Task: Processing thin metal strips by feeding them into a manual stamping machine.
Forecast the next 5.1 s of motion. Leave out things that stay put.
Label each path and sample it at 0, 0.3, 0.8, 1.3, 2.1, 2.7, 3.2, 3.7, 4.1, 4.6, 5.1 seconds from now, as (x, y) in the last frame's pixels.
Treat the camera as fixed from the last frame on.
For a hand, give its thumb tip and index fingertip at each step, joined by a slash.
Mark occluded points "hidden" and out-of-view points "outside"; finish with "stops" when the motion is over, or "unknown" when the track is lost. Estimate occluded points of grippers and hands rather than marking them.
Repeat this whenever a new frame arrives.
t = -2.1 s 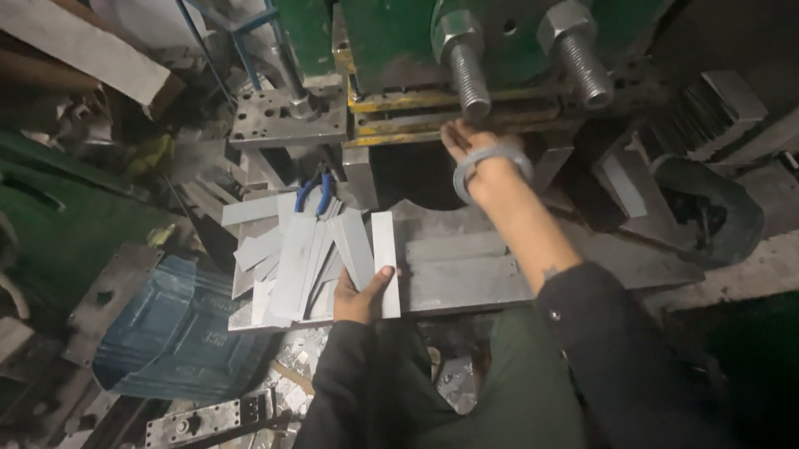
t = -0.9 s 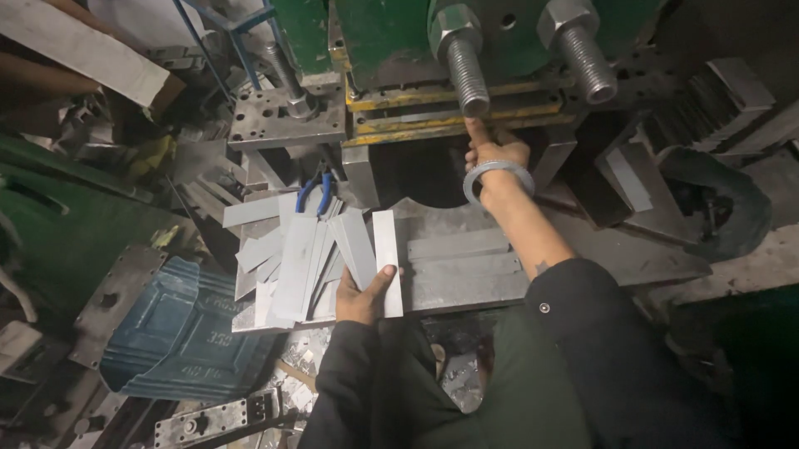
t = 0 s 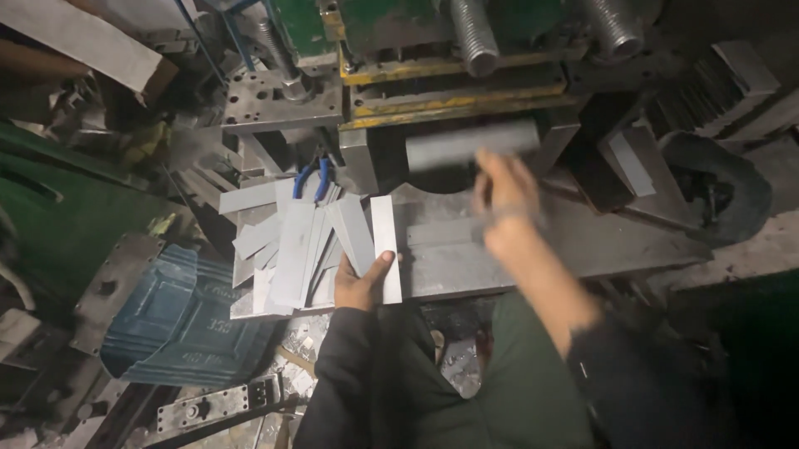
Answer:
bunch of thin metal strips: (368, 239) (369, 243) (386, 249) (374, 245) (374, 246) (375, 245) (374, 246) (367, 249) (370, 246) (367, 246) (373, 255)
thin metal strip: (472, 145) (473, 261) (470, 260) (470, 260) (470, 260) (470, 260) (470, 260) (470, 260) (470, 260) (470, 260) hidden
thin metal strip: hidden hidden (405, 266) (429, 215) (446, 98) (458, 97) (454, 96) (460, 97) (465, 113) (474, 142) (469, 262)
left hand: (392, 255)/(364, 243) (387, 254)/(363, 246) (411, 264)/(392, 252) (394, 256)/(382, 251) (394, 257)/(386, 254) (392, 258)/(385, 252) (389, 256)/(381, 249) (372, 256)/(372, 244) (377, 258)/(367, 247) (386, 257)/(362, 247) (384, 260)/(363, 250)
right hand: (481, 151)/(489, 167) (477, 268)/(484, 276) (422, 256)/(426, 254) (445, 217)/(451, 210) (457, 98)/(465, 107) (470, 102)/(464, 103) (469, 101)/(469, 101) (482, 116)/(471, 110) (504, 108)/(484, 107) (474, 139)/(474, 150) (459, 262)/(464, 274)

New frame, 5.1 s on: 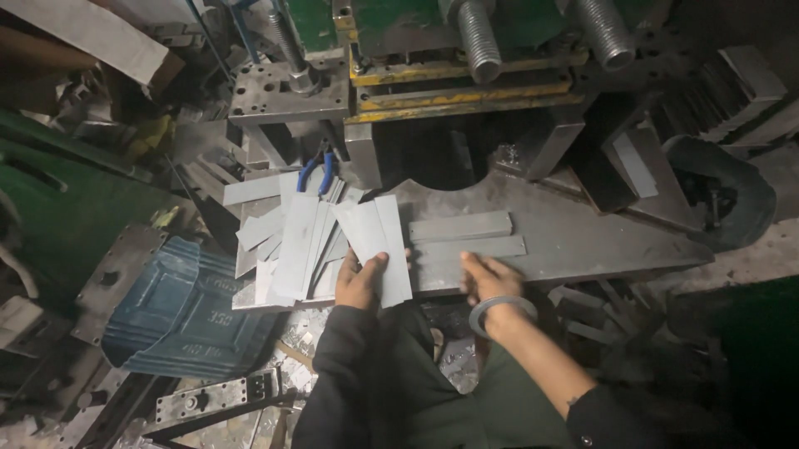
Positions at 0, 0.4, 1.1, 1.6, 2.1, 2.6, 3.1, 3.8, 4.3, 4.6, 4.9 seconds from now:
thin metal strip: hidden (404, 247) (453, 89) (463, 85) (467, 85) (472, 169) (476, 245) (467, 242) stops
thin metal strip: hidden hidden hidden hidden hidden hidden hidden (442, 185) (456, 95) (463, 94) (463, 91)
right hand: (462, 255)/(466, 267) (407, 238)/(413, 236) (481, 102)/(490, 104) (518, 102)/(501, 97) (476, 95)/(486, 123) (492, 112)/(492, 105) (483, 252)/(489, 260) (454, 185)/(460, 182) (499, 105)/(492, 95) (505, 115)/(483, 104) (484, 94)/(492, 107)

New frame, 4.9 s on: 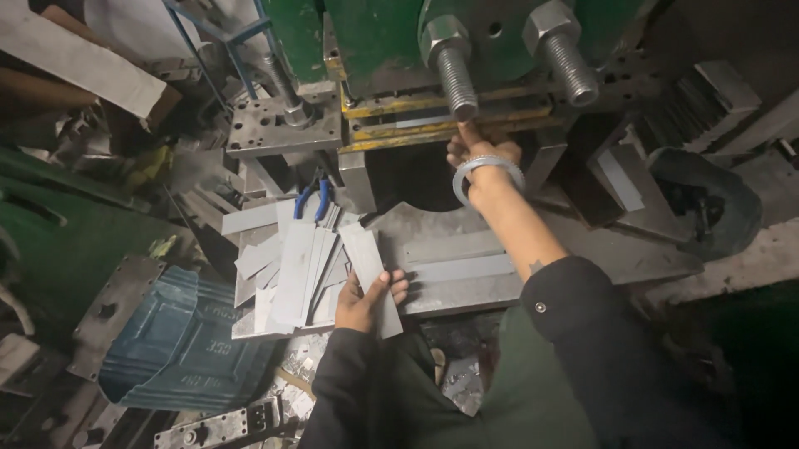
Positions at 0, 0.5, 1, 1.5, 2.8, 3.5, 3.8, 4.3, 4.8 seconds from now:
thin metal strip: (449, 118) (449, 118) (461, 196) (471, 270) (464, 268) (464, 268) (464, 268) (464, 268) hidden
thin metal strip: hidden hidden hidden hidden (441, 120) (444, 116) (451, 116) (459, 176) (473, 271)
left hand: (384, 275)/(375, 267) (374, 269)/(369, 265) (373, 271)/(363, 266) (380, 276)/(370, 265) (381, 270)/(372, 268) (374, 269)/(368, 263) (374, 271)/(370, 265) (373, 271)/(368, 265) (375, 276)/(359, 265)
right hand: (470, 121)/(478, 133) (467, 118)/(470, 138) (482, 125)/(485, 132) (479, 280)/(484, 283) (458, 119)/(473, 134) (461, 124)/(470, 145) (462, 124)/(469, 144) (474, 143)/(476, 136) (477, 280)/(484, 288)

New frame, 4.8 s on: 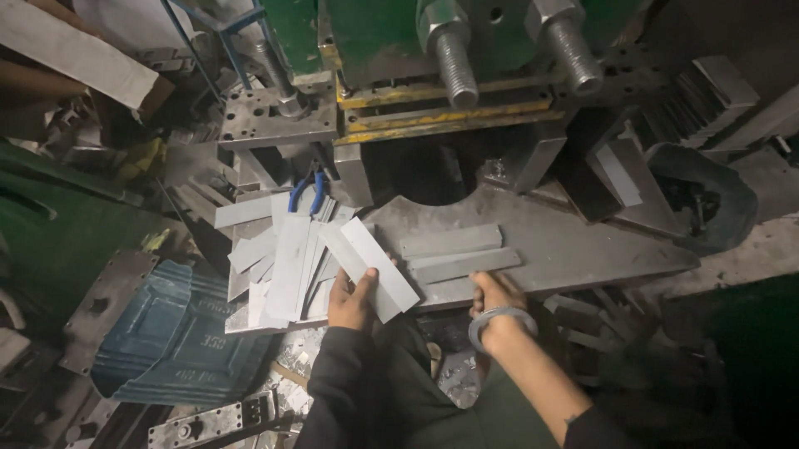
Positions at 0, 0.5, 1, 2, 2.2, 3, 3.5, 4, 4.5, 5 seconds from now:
thin metal strip: hidden (398, 274) (445, 113) (443, 108) (442, 107) (459, 158) (459, 267) stops
thin metal strip: hidden hidden hidden hidden hidden hidden hidden (395, 273) (440, 113) (436, 110)
left hand: (369, 272)/(353, 261) (391, 280)/(380, 262) (384, 272)/(373, 251) (370, 265)/(359, 253) (361, 272)/(357, 249) (385, 272)/(362, 261) (382, 270)/(371, 259) (382, 270)/(365, 263) (372, 271)/(359, 261) (374, 270)/(360, 261)
right hand: (472, 275)/(479, 283) (403, 272)/(404, 269) (468, 122)/(470, 122) (458, 112)/(473, 117) (454, 113)/(461, 121) (468, 163)/(468, 169) (460, 269)/(463, 276) (402, 262)/(407, 262) (475, 128)/(473, 115) (458, 113)/(455, 125)

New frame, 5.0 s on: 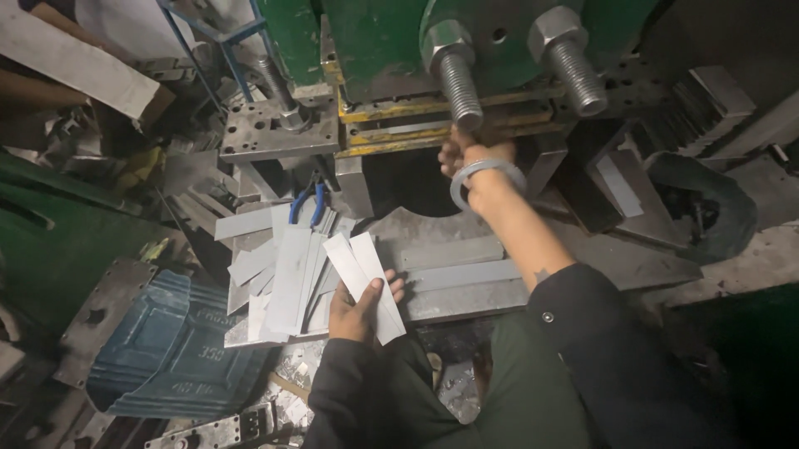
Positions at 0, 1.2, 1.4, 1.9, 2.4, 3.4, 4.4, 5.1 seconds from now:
thin metal strip: (443, 125) hidden hidden (472, 243) (473, 280) (473, 280) (473, 280) hidden
thin metal strip: hidden hidden hidden hidden (394, 288) (445, 127) hidden (465, 277)
right hand: (462, 125)/(459, 137) (469, 140)/(464, 158) (470, 140)/(463, 151) (480, 241)/(483, 250) (419, 282)/(425, 283) (496, 148)/(482, 142) (476, 130)/(470, 129) (452, 281)/(456, 289)

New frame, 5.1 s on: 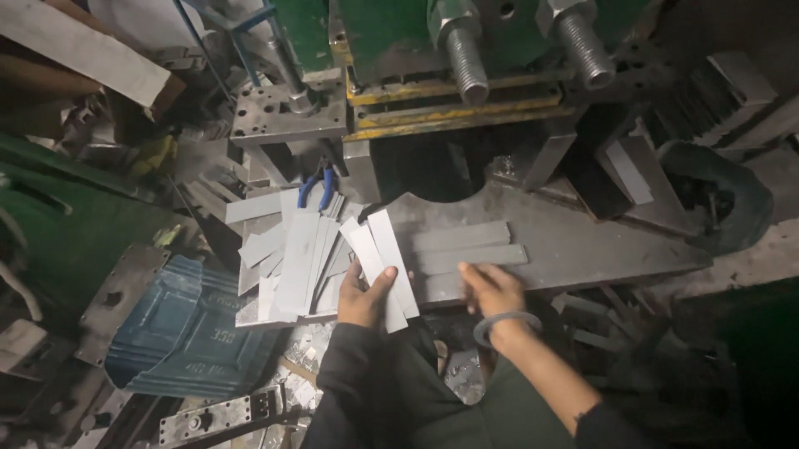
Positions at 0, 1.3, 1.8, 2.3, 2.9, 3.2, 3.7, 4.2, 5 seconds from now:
bunch of thin metal strips: (380, 263) (373, 270) (379, 266) (377, 266) (399, 264) (378, 270) (379, 269) stops
thin metal strip: hidden (451, 106) (457, 118) (466, 135) (466, 256) stops
thin metal strip: hidden hidden hidden hidden (409, 264) (454, 186) (451, 108) stops
left hand: (393, 270)/(367, 255) (384, 267)/(369, 253) (389, 268)/(373, 250) (381, 265)/(366, 253) (402, 275)/(392, 264) (381, 263)/(380, 257) (380, 265)/(379, 257) (381, 266)/(380, 259) (385, 269)/(375, 254)
right hand: (460, 264)/(464, 272) (494, 119)/(481, 118) (485, 120)/(493, 117) (475, 142)/(486, 139) (429, 265)/(433, 265) (457, 184)/(461, 187) (486, 120)/(466, 117) (481, 117)/(481, 119) (470, 115)/(472, 124)

